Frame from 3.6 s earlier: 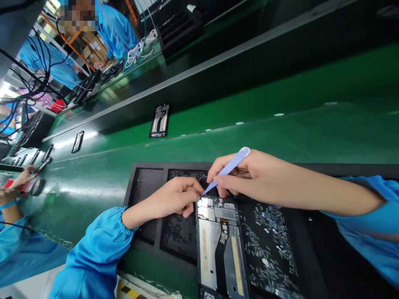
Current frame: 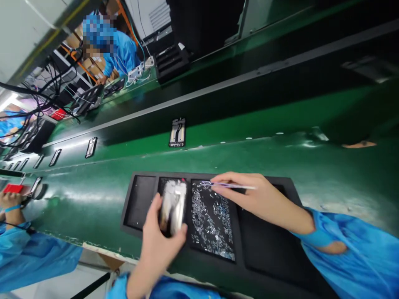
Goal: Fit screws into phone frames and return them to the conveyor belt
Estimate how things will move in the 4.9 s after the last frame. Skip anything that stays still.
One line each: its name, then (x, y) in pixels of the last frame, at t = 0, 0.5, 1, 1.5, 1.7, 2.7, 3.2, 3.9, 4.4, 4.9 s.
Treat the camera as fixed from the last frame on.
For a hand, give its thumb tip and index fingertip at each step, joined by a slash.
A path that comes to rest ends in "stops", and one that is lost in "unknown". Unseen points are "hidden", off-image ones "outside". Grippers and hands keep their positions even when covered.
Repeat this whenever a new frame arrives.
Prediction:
lavender tweezers: (231, 185) (240, 195) (242, 197) (238, 199) (235, 257) (193, 188) (189, 181) (201, 189) (192, 187) (196, 183)
black and silver phone frame: (173, 208) (152, 127) (155, 131) stops
black and silver phone frame: (178, 132) (178, 132) (179, 128) (150, 144) (172, 217) (180, 246) (191, 239) (192, 238) (196, 240) (182, 229)
left hand: (179, 222)/(157, 194) (158, 132)/(147, 124) (203, 142)/(182, 125) (184, 163)/(165, 136) (180, 244)/(151, 207) (192, 295)/(200, 233) (191, 280)/(201, 234) (191, 279)/(200, 235) (199, 284)/(201, 233) (178, 245)/(182, 235)
right hand: (214, 189)/(210, 186) (226, 193)/(223, 191) (227, 192)/(227, 195) (220, 195)/(224, 203) (220, 250)/(211, 246) (184, 189)/(189, 200) (181, 183)/(184, 192) (186, 192)/(187, 191) (183, 191)/(180, 191) (185, 187)/(183, 184)

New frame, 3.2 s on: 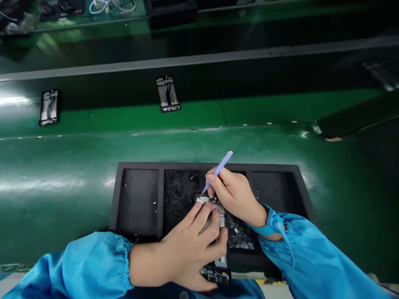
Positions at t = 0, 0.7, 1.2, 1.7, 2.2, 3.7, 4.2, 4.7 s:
lavender tweezers: (218, 171) (244, 182) (222, 178) (233, 174) (238, 198) (260, 195) (255, 192) (264, 188)
black and silver phone frame: (212, 237) (212, 235) (214, 235) (211, 233) (223, 241) (229, 251) (226, 246) (233, 248)
left hand: (218, 283)/(226, 230) (218, 282)/(224, 232) (225, 284)/(226, 230) (217, 259)/(221, 243) (194, 195)/(198, 195) (199, 188)/(194, 185) (198, 189)/(194, 186) (202, 192)/(195, 193)
right hand: (208, 174)/(207, 184) (215, 185)/(215, 184) (205, 183)/(202, 184) (211, 179)/(208, 174) (217, 190)/(225, 199) (246, 190)/(252, 193) (240, 188)/(247, 191) (253, 180)/(255, 186)

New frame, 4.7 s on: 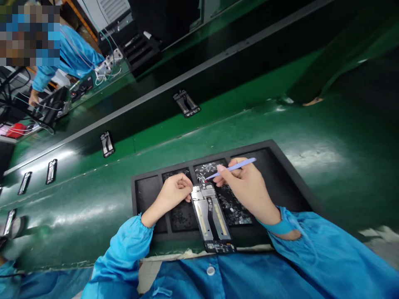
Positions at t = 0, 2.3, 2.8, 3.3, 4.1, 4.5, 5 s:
lavender tweezers: (231, 169) hidden hidden hidden (240, 182) (240, 183) (234, 184)
black and silver phone frame: (211, 217) (155, 124) (173, 116) stops
black and silver phone frame: (107, 144) (107, 144) (105, 150) (204, 225) (207, 214) stops
left hand: (196, 185)/(193, 187) (166, 114)/(158, 112) (120, 141)/(113, 142) (209, 222)/(171, 205) (212, 196)/(208, 184) stops

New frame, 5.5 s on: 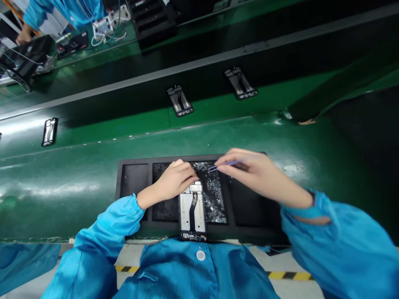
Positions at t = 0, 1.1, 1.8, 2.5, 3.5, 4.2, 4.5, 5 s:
lavender tweezers: (226, 165) (196, 152) (216, 165) (192, 171) (197, 172) (193, 165) (191, 164) (188, 165)
left hand: (199, 179)/(194, 180) (207, 225)/(203, 218) (202, 214)/(202, 208) (200, 213)/(203, 202) (201, 211)/(203, 201) (210, 226)/(204, 202) stops
right hand: (216, 168)/(214, 168) (188, 159)/(194, 164) (199, 170)/(194, 166) (178, 174)/(188, 180) (182, 175)/(188, 179) (182, 167)/(179, 168) (182, 166)/(179, 168) (178, 167)/(176, 170)

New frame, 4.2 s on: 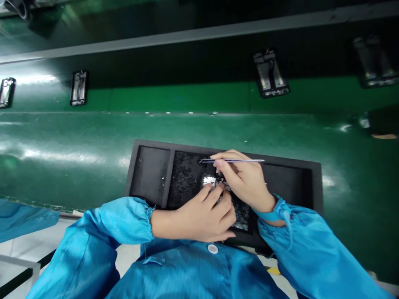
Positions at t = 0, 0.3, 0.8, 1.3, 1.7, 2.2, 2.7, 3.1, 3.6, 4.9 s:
lavender tweezers: (233, 161) (227, 160) (223, 160) (256, 162) (255, 162) (250, 160) (250, 156) (229, 155) (233, 157) (265, 142)
black and silver phone frame: (215, 206) (215, 205) (214, 207) (217, 217) (217, 217) (217, 217) (217, 217) (220, 216) (217, 213) hidden
left hand: (233, 232)/(230, 204) (232, 230)/(231, 206) (231, 230)/(230, 206) (203, 157)/(206, 165) (207, 158)/(205, 162) (206, 157)/(205, 158) (207, 159)/(204, 160) (206, 175)/(204, 174) (209, 171)/(205, 170) unknown
right hand: (217, 161)/(211, 161) (215, 160)/(208, 160) (210, 160)/(204, 163) (246, 156)/(229, 170) (244, 158)/(227, 166) (241, 156)/(224, 162) (244, 153)/(225, 156) (217, 153)/(213, 152) (224, 151)/(221, 168) (255, 140)/(251, 131)

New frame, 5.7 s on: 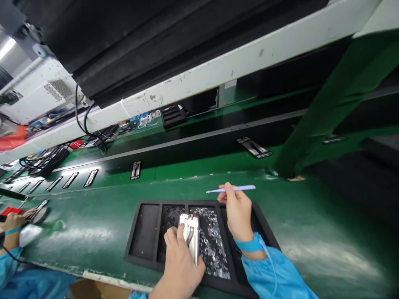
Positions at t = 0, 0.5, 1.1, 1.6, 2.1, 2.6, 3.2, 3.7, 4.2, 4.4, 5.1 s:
lavender tweezers: (231, 189) (236, 188) (233, 188) (221, 192) (210, 218) (208, 217) (211, 214) (213, 208) (212, 205) stops
black and silver phone frame: (189, 239) (179, 164) (172, 163) stops
black and silver phone frame: (135, 169) (135, 169) (140, 167) (142, 198) (180, 245) (179, 241) (180, 239) (180, 236) (180, 236) (186, 245) (191, 253)
left hand: (192, 258)/(183, 226) (184, 162)/(178, 158) (143, 169)/(137, 168) (156, 209)/(133, 194) (189, 269)/(172, 230) (192, 230)/(193, 221) (193, 225)/(192, 222) (193, 218)/(193, 222) (192, 227)/(191, 228) (199, 259)/(195, 255) outside/(196, 253)
right hand: (226, 183)/(219, 189) (232, 182)/(225, 187) (227, 182)/(223, 188) (210, 187)/(214, 194) (200, 212)/(209, 219) (199, 211)/(207, 218) (204, 206)/(215, 214) (203, 206)/(207, 212) (202, 201)/(206, 210) (200, 202)/(205, 211) (198, 202)/(204, 210)

